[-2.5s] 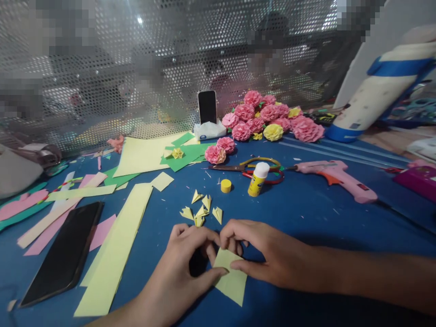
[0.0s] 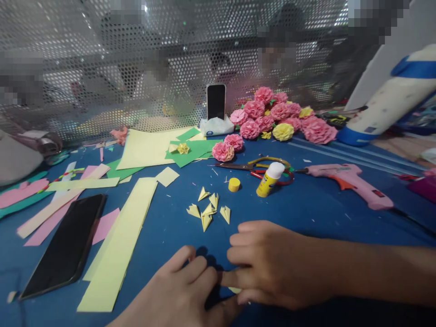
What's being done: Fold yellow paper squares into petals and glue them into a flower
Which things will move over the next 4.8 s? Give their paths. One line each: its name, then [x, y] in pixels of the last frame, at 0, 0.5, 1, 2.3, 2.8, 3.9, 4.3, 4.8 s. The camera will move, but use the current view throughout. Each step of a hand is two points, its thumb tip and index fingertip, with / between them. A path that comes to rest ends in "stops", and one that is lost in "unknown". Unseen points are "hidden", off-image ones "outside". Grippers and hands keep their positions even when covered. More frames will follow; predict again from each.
small yellow paper square: [234, 287] [239, 279] [241, 271] [228, 273] [230, 273] [229, 271] [226, 277] [229, 273]
left hand: [233, 301]/[237, 296] [224, 272]/[225, 267] [222, 261]/[219, 266] [223, 268]/[207, 275] [225, 278]/[212, 280] [215, 284]/[234, 286] [209, 286]/[231, 283] [216, 264]/[212, 263]
right hand: [237, 302]/[227, 284] [241, 294]/[239, 270] [238, 261]/[250, 265] [247, 279]/[233, 278] [249, 281]/[237, 282] [264, 279]/[241, 268] [223, 281]/[210, 270] [231, 284]/[235, 263]

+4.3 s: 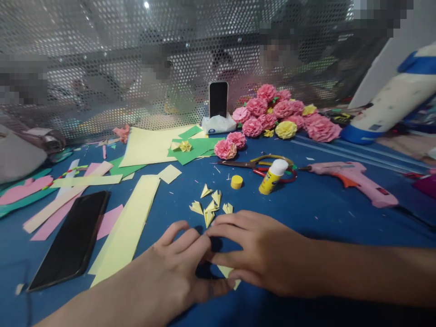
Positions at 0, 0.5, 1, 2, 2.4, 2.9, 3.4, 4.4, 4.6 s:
small yellow paper square: [230, 272] [233, 268] [235, 252] [228, 264] [228, 267] [228, 266] [227, 260] [235, 265] [234, 264]
left hand: [214, 281]/[235, 278] [220, 260]/[216, 258] [215, 243]/[217, 250] [219, 269]/[219, 266] [228, 270]/[222, 262] [234, 311]/[238, 273] [233, 311]/[238, 274] [230, 310]/[236, 306] [223, 292]/[230, 291]
right hand: [228, 276]/[214, 265] [235, 279]/[239, 259] [239, 250]/[251, 254] [235, 258]/[238, 260] [238, 263]/[240, 264] [242, 269]/[237, 263] [243, 264]/[237, 255] [250, 264]/[252, 272] [247, 268]/[251, 273]

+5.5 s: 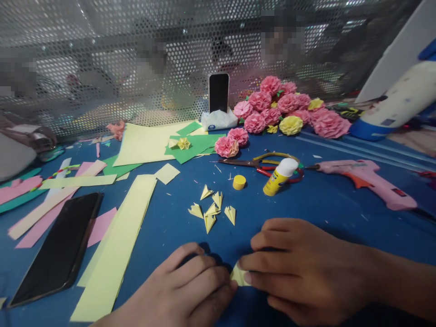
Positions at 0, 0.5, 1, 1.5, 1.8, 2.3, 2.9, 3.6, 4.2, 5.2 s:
small yellow paper square: [239, 276] [238, 274] [241, 276] [239, 275] [241, 280] [241, 276] [239, 273] [240, 274] [240, 267] [238, 266]
left hand: [226, 290]/[237, 285] [228, 286]/[234, 282] [230, 287]/[233, 291] outside outside [226, 288]/[234, 279] [221, 286]/[231, 276] [222, 297]/[233, 281] [221, 307]/[241, 277] [226, 304]/[243, 278]
right hand: [262, 292]/[252, 283] [256, 292]/[255, 294] [272, 290]/[272, 303] [249, 271]/[248, 276] [238, 270]/[238, 270] [241, 269]/[238, 270] [248, 262]/[243, 270] [255, 287]/[252, 276] [239, 263]/[248, 263] [240, 259]/[242, 259]

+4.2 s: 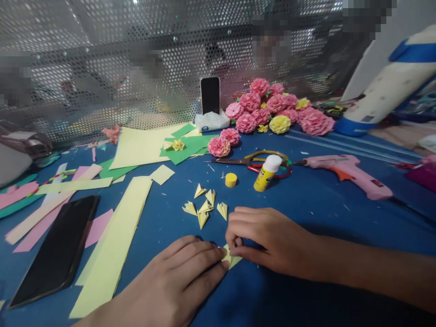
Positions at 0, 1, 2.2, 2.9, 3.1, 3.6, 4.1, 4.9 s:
small yellow paper square: [231, 257] [229, 256] [227, 254] [234, 264] [234, 266] [233, 268] [234, 267] [234, 255]
left hand: [212, 292]/[232, 266] [216, 289]/[233, 267] [212, 286]/[223, 282] [225, 295]/[235, 272] [221, 288]/[231, 271] [213, 281]/[225, 269] [214, 281]/[226, 264] [217, 289]/[233, 262]
right hand: [229, 253]/[238, 253] [231, 249]/[233, 250] [234, 257]/[243, 257] [227, 262]/[231, 248] [223, 261]/[232, 260] [238, 257]/[235, 259] [243, 265]/[244, 267] [241, 260]/[239, 257]

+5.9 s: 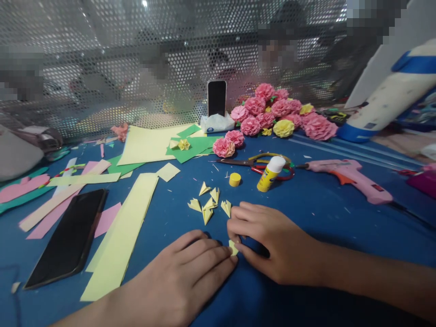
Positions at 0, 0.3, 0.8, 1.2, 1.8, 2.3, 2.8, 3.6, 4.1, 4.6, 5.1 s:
small yellow paper square: [234, 248] [233, 248] [233, 249] [235, 246] [234, 246] [229, 225] [227, 221] stops
small yellow paper square: [168, 172] [168, 172] [168, 172] [168, 172] [168, 172] [168, 172] [170, 172] [244, 264] [242, 264] [245, 265] [246, 266]
left hand: [219, 283]/[238, 263] [219, 285]/[238, 263] [222, 282]/[237, 263] [223, 276]/[237, 262] [219, 285]/[238, 266] [201, 227]/[225, 218] [172, 167]/[171, 160] [227, 252]/[235, 249] [228, 256]/[238, 263] [225, 292]/[241, 278] [228, 295]/[243, 282]
right hand: [240, 242]/[240, 246] [239, 242]/[237, 245] [238, 243]/[238, 247] [247, 260]/[236, 258] [251, 236]/[248, 246] [254, 230]/[243, 235] [255, 235]/[246, 241] [245, 253]/[248, 250] [252, 252]/[247, 259] [264, 280]/[251, 275] [265, 284]/[255, 280]

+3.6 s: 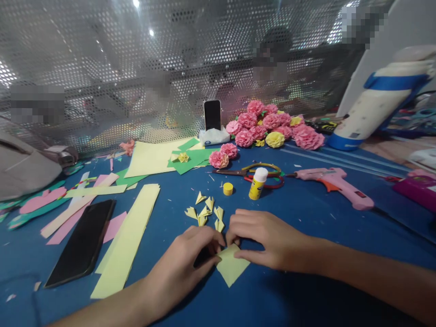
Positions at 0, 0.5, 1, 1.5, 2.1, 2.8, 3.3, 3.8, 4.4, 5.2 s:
small yellow paper square: [232, 265] [228, 263] [228, 262] [229, 263] [229, 262] [225, 264] [224, 263] [226, 257] [224, 255] [225, 259]
left hand: [217, 254]/[223, 251] [215, 256]/[225, 263] [208, 283]/[226, 275] [211, 287]/[228, 280] [211, 288]/[229, 280] [216, 278]/[223, 282] [213, 278]/[225, 277] [221, 264]/[220, 253] [213, 247]/[216, 245] [215, 257]/[222, 256]
right hand: [233, 255]/[236, 252] [237, 253]/[234, 260] [245, 277]/[237, 274] [245, 279]/[239, 278] [245, 279]/[240, 277] [235, 286]/[217, 264] [247, 254]/[263, 268] [229, 250]/[236, 254] [233, 251]/[228, 248] [235, 253]/[228, 258]

